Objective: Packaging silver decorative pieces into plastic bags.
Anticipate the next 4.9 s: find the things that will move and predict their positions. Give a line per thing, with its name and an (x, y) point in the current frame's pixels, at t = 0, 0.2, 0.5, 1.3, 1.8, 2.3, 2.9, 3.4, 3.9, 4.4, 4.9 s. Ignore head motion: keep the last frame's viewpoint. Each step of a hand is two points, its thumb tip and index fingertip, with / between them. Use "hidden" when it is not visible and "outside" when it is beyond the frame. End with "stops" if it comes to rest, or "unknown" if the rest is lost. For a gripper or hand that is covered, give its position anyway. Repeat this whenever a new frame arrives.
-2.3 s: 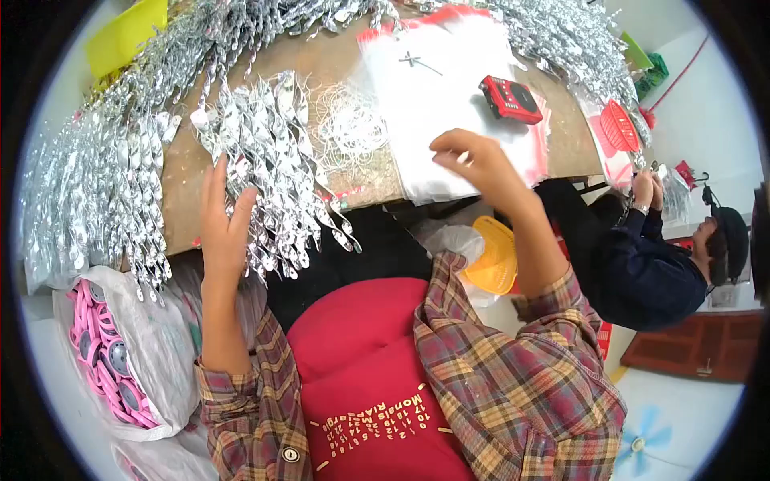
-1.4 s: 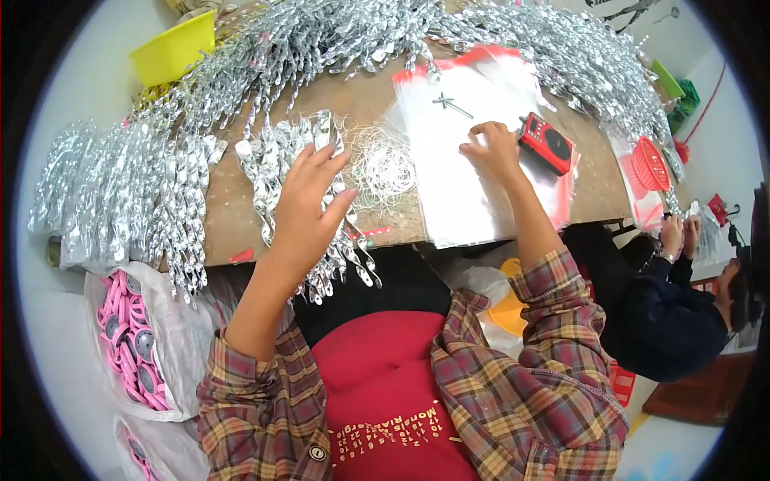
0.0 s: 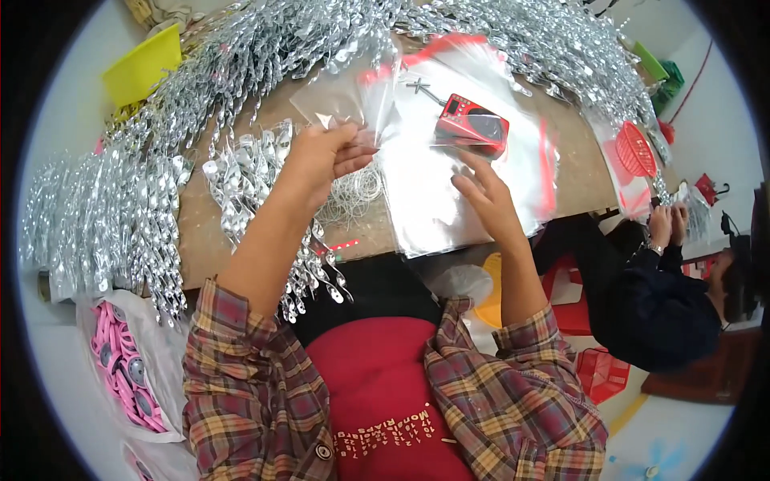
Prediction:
clear plastic bag: (391, 102) (434, 86) (396, 74) (284, 240) (223, 289) (192, 303) (154, 312) (152, 322) (169, 364) (154, 390) outside
red portable radio: (472, 126) (472, 126) (489, 111) (480, 112) stops
left hand: (353, 123)/(359, 125) (410, 85)/(422, 87) (349, 91)/(370, 84) (182, 288)/(180, 265) (292, 270)/(305, 237) (246, 256)/(244, 226) (152, 248)/(172, 204) (144, 270)/(161, 228) (171, 308)/(199, 306) (124, 309)/(151, 300) unknown
right hand: (456, 181)/(461, 152) (434, 187)/(438, 150) (477, 145)/(492, 123) (458, 184)/(460, 175) (367, 273)/(350, 275) (302, 201)/(282, 196) (208, 236)/(172, 214) (197, 184)/(178, 174) (203, 268)/(190, 262) (194, 256)/(177, 261) (137, 332)/(126, 330)

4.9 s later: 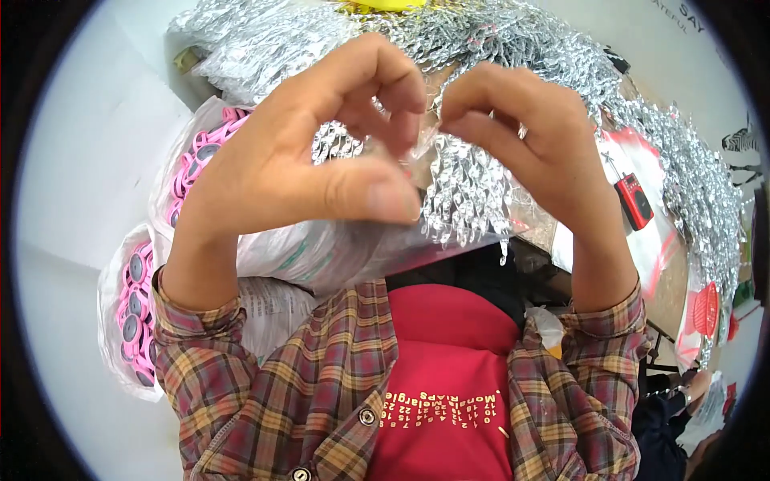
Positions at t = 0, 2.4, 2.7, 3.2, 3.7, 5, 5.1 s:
clear plastic bag: (385, 234) (418, 268) (447, 367) (472, 331) (463, 316) (453, 287) (454, 286)
left hand: (421, 182)/(408, 99) (334, 85)/(332, 94) (413, 301)/(402, 289) (437, 282)/(432, 277) (410, 250)/(405, 249) (415, 195)/(409, 194) (416, 193)/(409, 193)
right hand: (458, 123)/(457, 112) (479, 148)/(469, 149) (511, 305)/(509, 310) (531, 281)/(521, 272) (520, 269)/(510, 252) (511, 250)/(503, 234) (512, 249)/(505, 233)

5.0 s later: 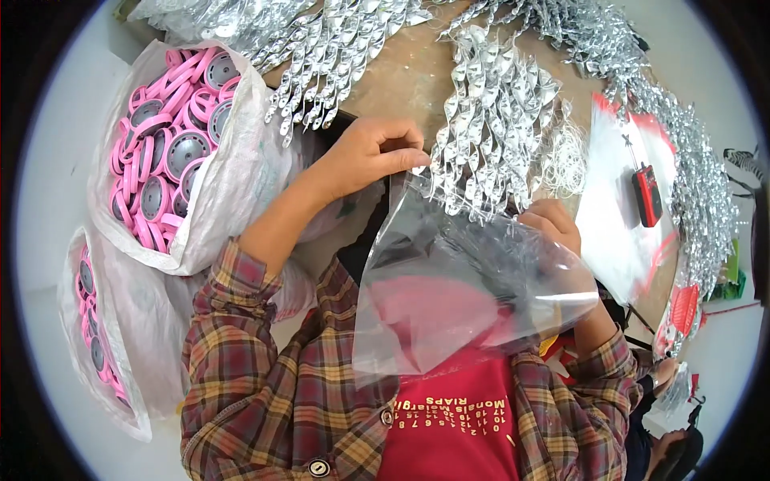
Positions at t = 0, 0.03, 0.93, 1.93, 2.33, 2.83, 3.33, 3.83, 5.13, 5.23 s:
clear plastic bag: (463, 283) (465, 282) (418, 191) (390, 198) (391, 173) (402, 165) (411, 158) (436, 132) (465, 136) (466, 134)
bunch of silver spiral ornaments: (491, 126) (491, 126) (491, 126) (491, 126) (491, 126) (491, 126) (491, 126) (482, 72) (480, 80) (480, 78)
left hand: (422, 162)/(413, 160) (423, 161)/(413, 159) (343, 76)/(328, 63) (422, 114)/(436, 101) (410, 91)/(429, 80) (439, 97)/(431, 95) (420, 64)/(419, 64) (444, 38)/(439, 37) (454, 44)/(440, 44) (452, 46)/(437, 45)
right hand: (529, 239)/(524, 220) (531, 237)/(526, 219) (508, 127)/(507, 120) (505, 138)/(506, 130) (502, 125)/(500, 116) (509, 121)/(506, 114) (513, 120)/(509, 116) (526, 90)/(524, 81) (551, 65)/(555, 69) (548, 65)/(552, 67)

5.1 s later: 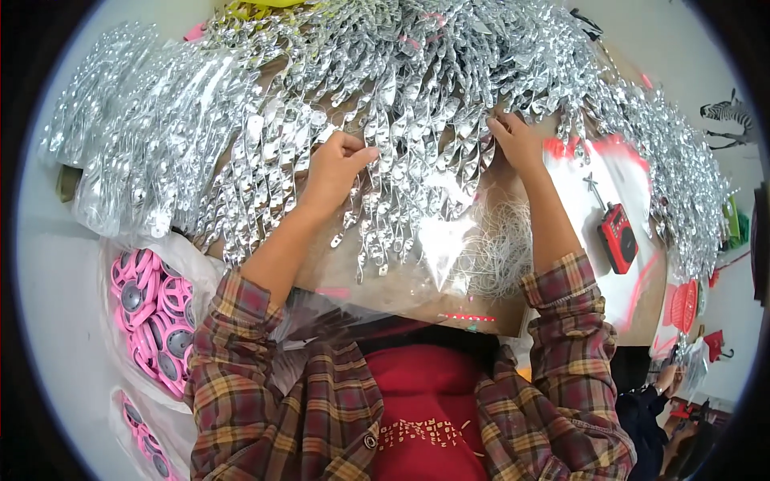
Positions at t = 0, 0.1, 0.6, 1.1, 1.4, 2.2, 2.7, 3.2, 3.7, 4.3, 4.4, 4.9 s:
clear plastic bag: (409, 240) (409, 240) (399, 247) (380, 272) (382, 273) (374, 281) (370, 288) (366, 290) (373, 289) (359, 307) (364, 303) (450, 391)
bunch of silver spiral ornaments: (415, 168) (414, 168) (414, 179) (391, 211) (394, 203) (383, 248) (375, 272) (370, 271) (376, 272) (363, 288) (366, 292) (440, 403)
left hand: (373, 152)/(361, 148) (370, 157)/(358, 152) (375, 157)/(367, 138) (350, 198)/(346, 170) (326, 211)/(325, 198) (331, 219)/(334, 200) (329, 216)/(330, 198) (324, 214)/(322, 194) (323, 210)/(322, 191) (326, 217)/(328, 217) (325, 219)/(324, 223) (100, 237)/(148, 188)
right hand: (491, 121)/(499, 118) (488, 123)/(494, 118) (482, 109)/(486, 111) (471, 152)/(477, 143) (447, 104)/(443, 100) (381, 110)/(387, 112) (407, 115)/(406, 109) (419, 107)/(415, 100) (493, 167)/(485, 168) (439, 270)/(444, 275) (447, 283)/(455, 285) (681, 316)/(694, 311)

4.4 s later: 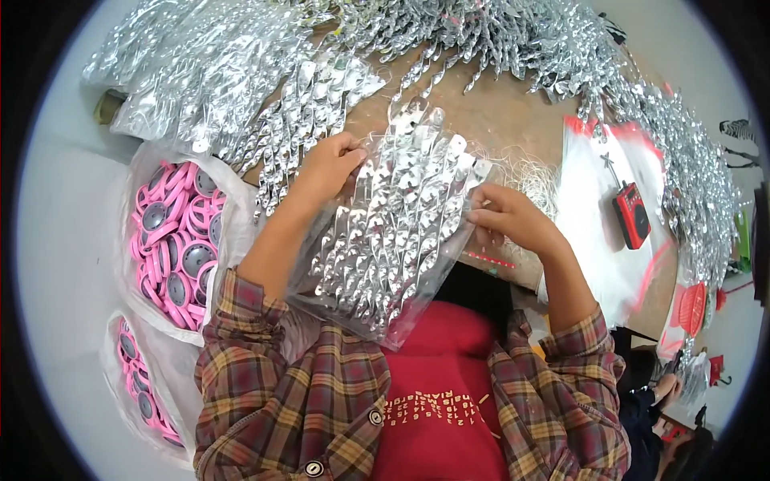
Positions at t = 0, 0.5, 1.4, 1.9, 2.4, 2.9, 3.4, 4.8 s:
clear plastic bag: (391, 234) (504, 172) (528, 65) (569, 85) (474, 161) (473, 194) (473, 200) (441, 198)
bunch of silver spiral ornaments: (395, 222) (493, 201) (518, 94) (553, 84) (454, 127) (470, 181) (467, 190) (435, 182)
red adhesive backing strip: hidden hidden hidden hidden hidden (520, 248) (519, 249) (647, 280)
left hand: (363, 154)/(361, 160) outside/(299, 0) outside unknown
right hand: (473, 219)/(480, 222) (682, 172)/(693, 170) (684, 97)/(699, 101) (712, 191)/(710, 185) (446, 336)/(446, 280) (481, 270)/(480, 265) (462, 276)/(463, 272) (641, 309)/(653, 292)

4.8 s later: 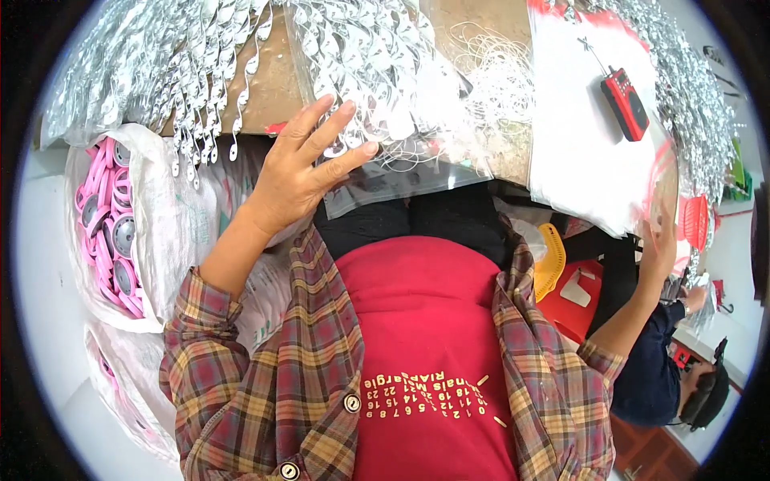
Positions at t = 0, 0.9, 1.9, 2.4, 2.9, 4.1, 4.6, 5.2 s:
clear plastic bag: (379, 84) (376, 69) (367, 68) (367, 61) (357, 48) (369, 47) (305, 52) hidden
bunch of silver spiral ornaments: (367, 66) (370, 50) (363, 65) (364, 59) (353, 45) (366, 47) (302, 54) hidden
left hand: (343, 167)/(377, 144) (357, 172)/(393, 143) (322, 157)/(334, 146) (303, 121)/(287, 98) (382, 175)/(376, 126) (296, 144)/(302, 133) (265, 107)/(278, 79) unknown
right hand: (654, 215)/(665, 196) (493, 154)/(473, 93) (456, 129)/(449, 128) (450, 109)/(445, 69) (400, 168)/(396, 112) (428, 20)/(446, 8) (447, 58)/(452, 23) (449, 117)/(444, 93)

